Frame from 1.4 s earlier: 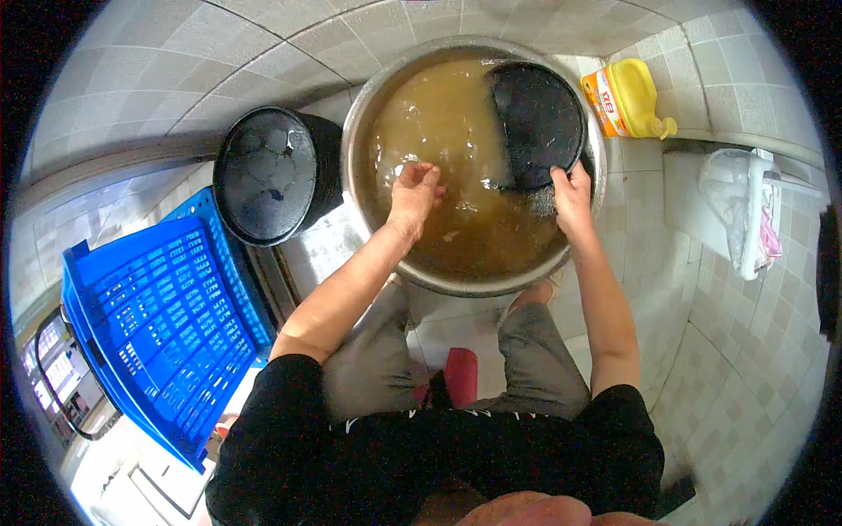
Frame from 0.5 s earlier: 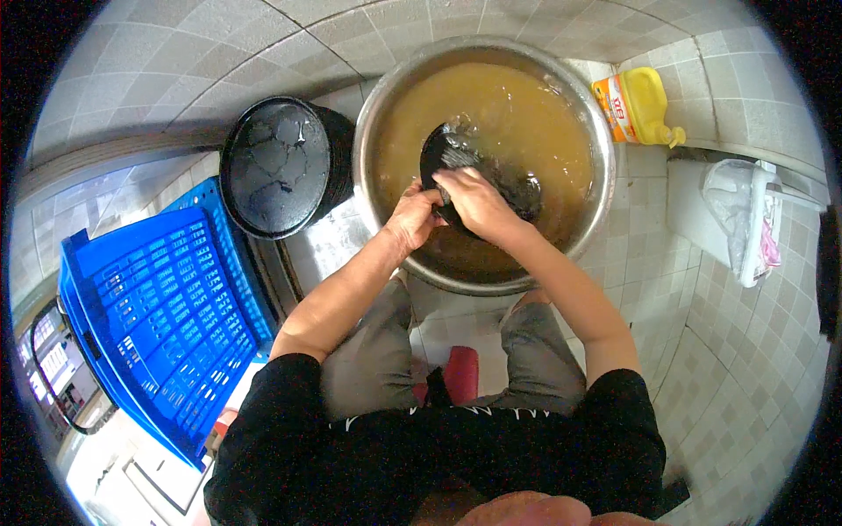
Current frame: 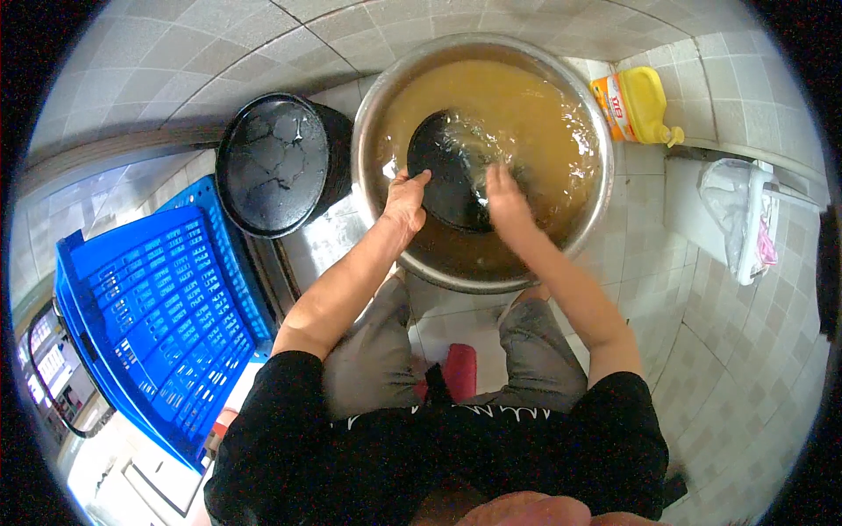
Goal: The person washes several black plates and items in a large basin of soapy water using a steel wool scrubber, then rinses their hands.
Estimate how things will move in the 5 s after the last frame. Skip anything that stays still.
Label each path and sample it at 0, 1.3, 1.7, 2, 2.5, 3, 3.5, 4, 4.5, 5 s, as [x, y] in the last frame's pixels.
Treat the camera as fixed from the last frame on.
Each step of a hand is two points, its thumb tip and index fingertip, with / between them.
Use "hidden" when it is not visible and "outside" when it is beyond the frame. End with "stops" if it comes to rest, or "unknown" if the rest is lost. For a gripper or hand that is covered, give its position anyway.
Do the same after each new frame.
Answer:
round black plate: [463, 172] [274, 171] [270, 164] stops
steel wool scrubber: [497, 178] [484, 183] [480, 205] [484, 198] [494, 200] [512, 171] [491, 173] [471, 175] [452, 177] [454, 182]
left hand: [431, 169]/[430, 161] [264, 193]/[259, 183] [256, 202]/[262, 197] [279, 201]/[301, 226] [293, 209]/[324, 226] [429, 174]/[406, 160] [432, 158]/[415, 151] [438, 175]/[430, 169] [426, 178]/[415, 181] [433, 176]/[428, 155]
right hand: [496, 192]/[493, 166] [509, 190]/[490, 169] [500, 210]/[481, 189] [506, 206]/[489, 185] [510, 206]/[496, 185] [532, 173]/[523, 161] [502, 179]/[492, 166] [472, 183]/[460, 166] [472, 200]/[458, 177] [470, 191]/[458, 160]

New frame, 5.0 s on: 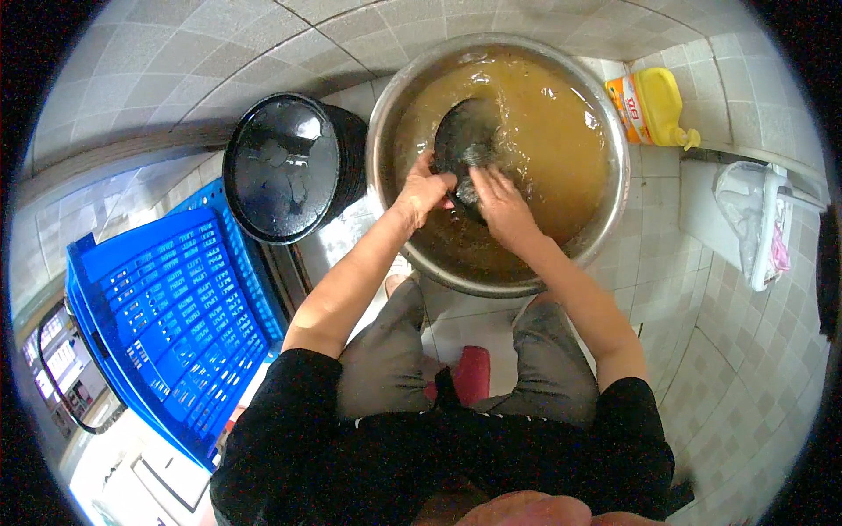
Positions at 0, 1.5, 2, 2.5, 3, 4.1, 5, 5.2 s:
round black plate: [475, 158] [474, 173] [462, 168] [472, 177] [467, 160] [500, 177] [460, 168] [478, 168]
steel wool scrubber: [471, 184] [472, 130] [488, 211] [472, 141] [452, 151] [534, 179] [441, 137] [489, 117]
left hand: [450, 177]/[444, 156] [427, 152]/[426, 159] [424, 152]/[427, 156] [428, 159]/[430, 169] [418, 145]/[430, 158] [473, 201]/[470, 169] [434, 181]/[424, 164] [444, 178]/[432, 165]
right hand: [487, 193]/[475, 162] [486, 144]/[470, 122] [496, 223]/[490, 217] [487, 145]/[480, 135] [455, 182]/[446, 166] [542, 187]/[540, 170] [450, 163]/[436, 144] [493, 133]/[485, 112]

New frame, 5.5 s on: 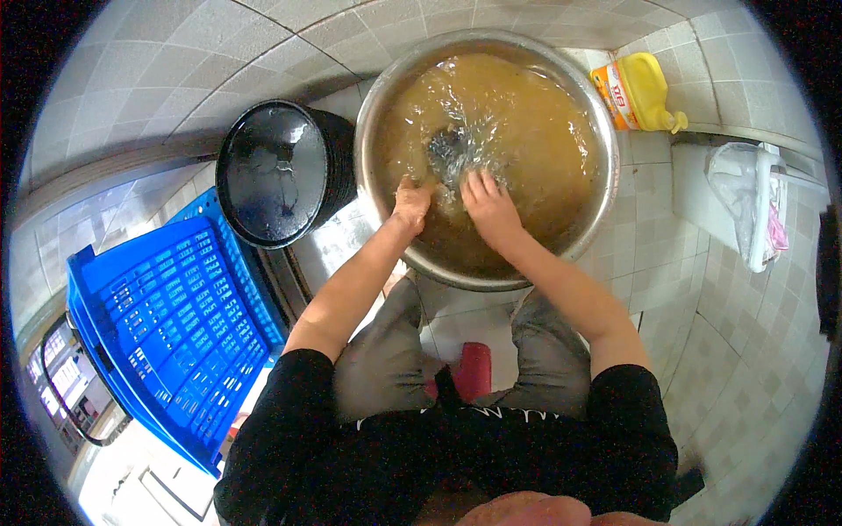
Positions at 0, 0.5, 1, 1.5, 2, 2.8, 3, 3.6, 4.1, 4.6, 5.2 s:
round black plate: [460, 166] [475, 183] [490, 195] [398, 209] [228, 176] [262, 180] stops
steel wool scrubber: [470, 172] [534, 179] [539, 188] [539, 166] [497, 188] [492, 194] [493, 197] [510, 183] [529, 148] hidden hidden
left hand: [431, 182]/[427, 171] [433, 192]/[413, 183] [489, 167]/[477, 162] [415, 113]/[418, 101] [264, 206]/[257, 175] [324, 207]/[305, 181] [329, 206]/[308, 177] [424, 229]/[439, 194] [440, 168]/[424, 155] [428, 158]/[413, 149] [429, 153]/[410, 141]
right hand: [479, 201]/[470, 180] [549, 190]/[544, 180] [557, 198]/[550, 182] [566, 178]/[558, 147] [523, 196]/[511, 166] [513, 200]/[505, 181] [512, 204]/[507, 186] [525, 192]/[517, 170] [544, 166]/[543, 154] [505, 188]/[502, 177] [505, 170]/[500, 164]

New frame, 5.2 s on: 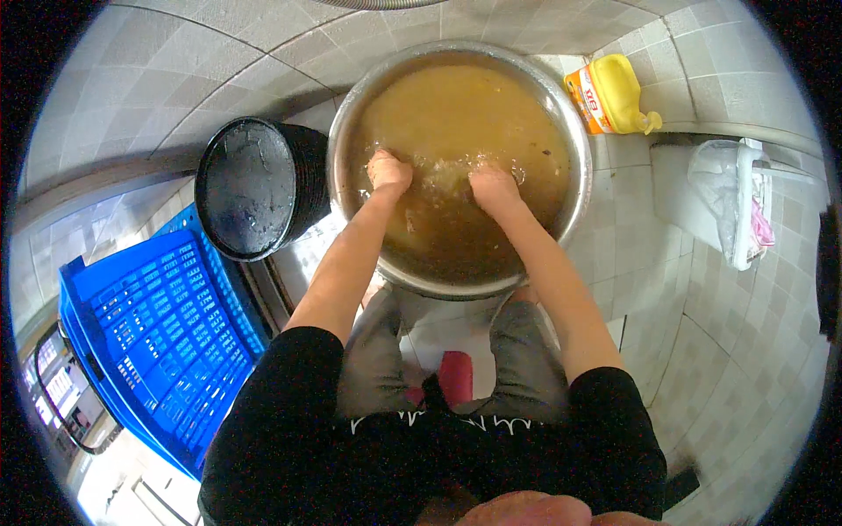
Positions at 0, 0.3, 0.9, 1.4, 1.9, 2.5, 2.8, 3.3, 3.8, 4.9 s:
round black plate: hidden hidden [438, 154] [438, 175] [435, 182] [431, 191] [419, 191] [430, 186] hidden [459, 148]
steel wool scrubber: hidden hidden hidden hidden [431, 167] hidden hidden hidden hidden [462, 177]
left hand: [412, 165]/[394, 153] [406, 162]/[392, 150] [407, 151]/[401, 135] [413, 164]/[401, 150] [403, 154]/[402, 153] [405, 156]/[410, 161] [415, 162]/[415, 157] [412, 164]/[411, 160] [412, 166]/[412, 159] [441, 136]/[441, 127]
right hand: [486, 181]/[482, 175] [477, 196]/[469, 183] [472, 189]/[468, 172] [470, 140]/[466, 131] [441, 184]/[434, 166] [416, 178]/[416, 176] [422, 180]/[425, 180] [424, 179]/[427, 176] [423, 176]/[430, 175] [438, 150]/[450, 152]

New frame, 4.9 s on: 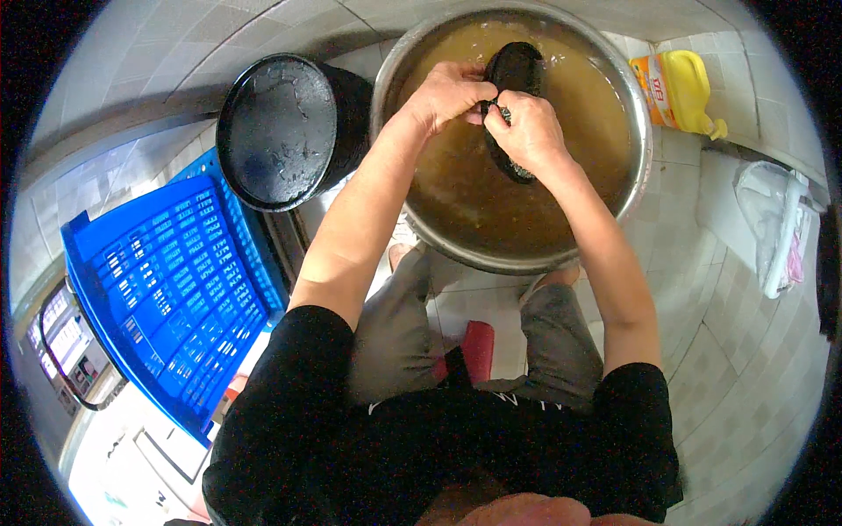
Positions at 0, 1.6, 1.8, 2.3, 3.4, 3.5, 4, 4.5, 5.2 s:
round black plate: [513, 110] [471, 136] [468, 143] [465, 140] [481, 136] [476, 131] [468, 131] [473, 128] [476, 131]
steel wool scrubber: [514, 142] [480, 142] [467, 94] hidden [477, 96] [489, 89] [461, 99] [517, 101] [471, 78]
left hand: [495, 95]/[493, 85] [447, 135]/[448, 125] [431, 115]/[427, 118] [404, 104]/[418, 122] [423, 106]/[438, 122] [425, 102]/[438, 120] [418, 102]/[434, 118] [424, 102]/[437, 124] [425, 108]/[441, 122]
right hand: [491, 109]/[503, 113] [481, 153]/[479, 136] [473, 121]/[456, 100] [504, 111]/[500, 101] [472, 104]/[463, 79] [491, 102]/[490, 73] [456, 140]/[449, 116] [518, 123]/[521, 118] [471, 92]/[466, 88]

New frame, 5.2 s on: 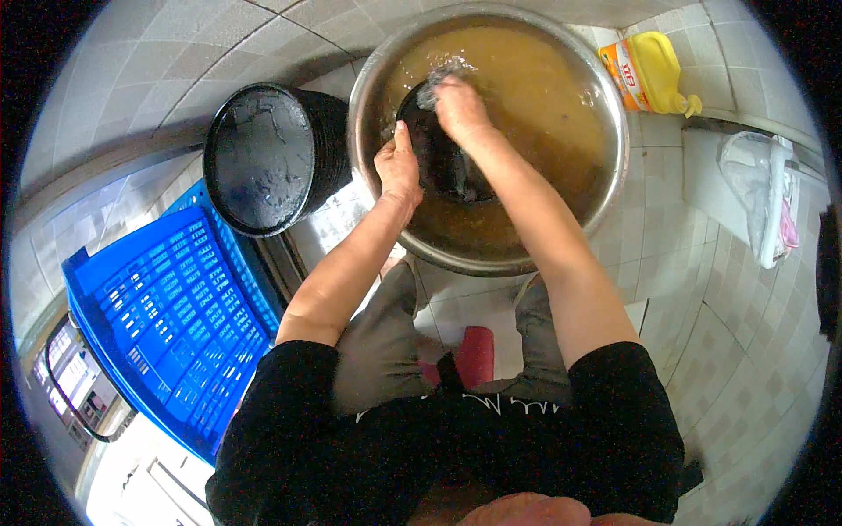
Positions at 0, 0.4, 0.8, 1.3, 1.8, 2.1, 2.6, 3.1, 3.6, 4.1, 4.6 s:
round black plate: [449, 139] [439, 137] [439, 136] [443, 141] [462, 107] [518, 103] [461, 132] [456, 131] [453, 133] [453, 140] [467, 143]
steel wool scrubber: [438, 88] [427, 105] [416, 121] [432, 93] [499, 142] [562, 134] [508, 144] [481, 98] [425, 77] [438, 114] [491, 133]
left hand: [396, 123]/[414, 135] [388, 118]/[403, 127] [385, 115]/[410, 119] [405, 112]/[412, 119] [438, 95]/[435, 83] [485, 113]/[506, 95] [439, 168]/[426, 131] [424, 156]/[418, 135] [429, 153]/[421, 138] [409, 143]/[416, 139] [417, 133]/[418, 132]
right hand: [440, 102]/[435, 99] [474, 175]/[474, 171] [423, 128]/[415, 118] [428, 107]/[420, 99] [509, 144]/[510, 135] [582, 126]/[579, 125] [509, 163]/[515, 142] [488, 100]/[488, 89] [425, 94]/[422, 78] [438, 133]/[435, 120] [500, 150]/[490, 139]

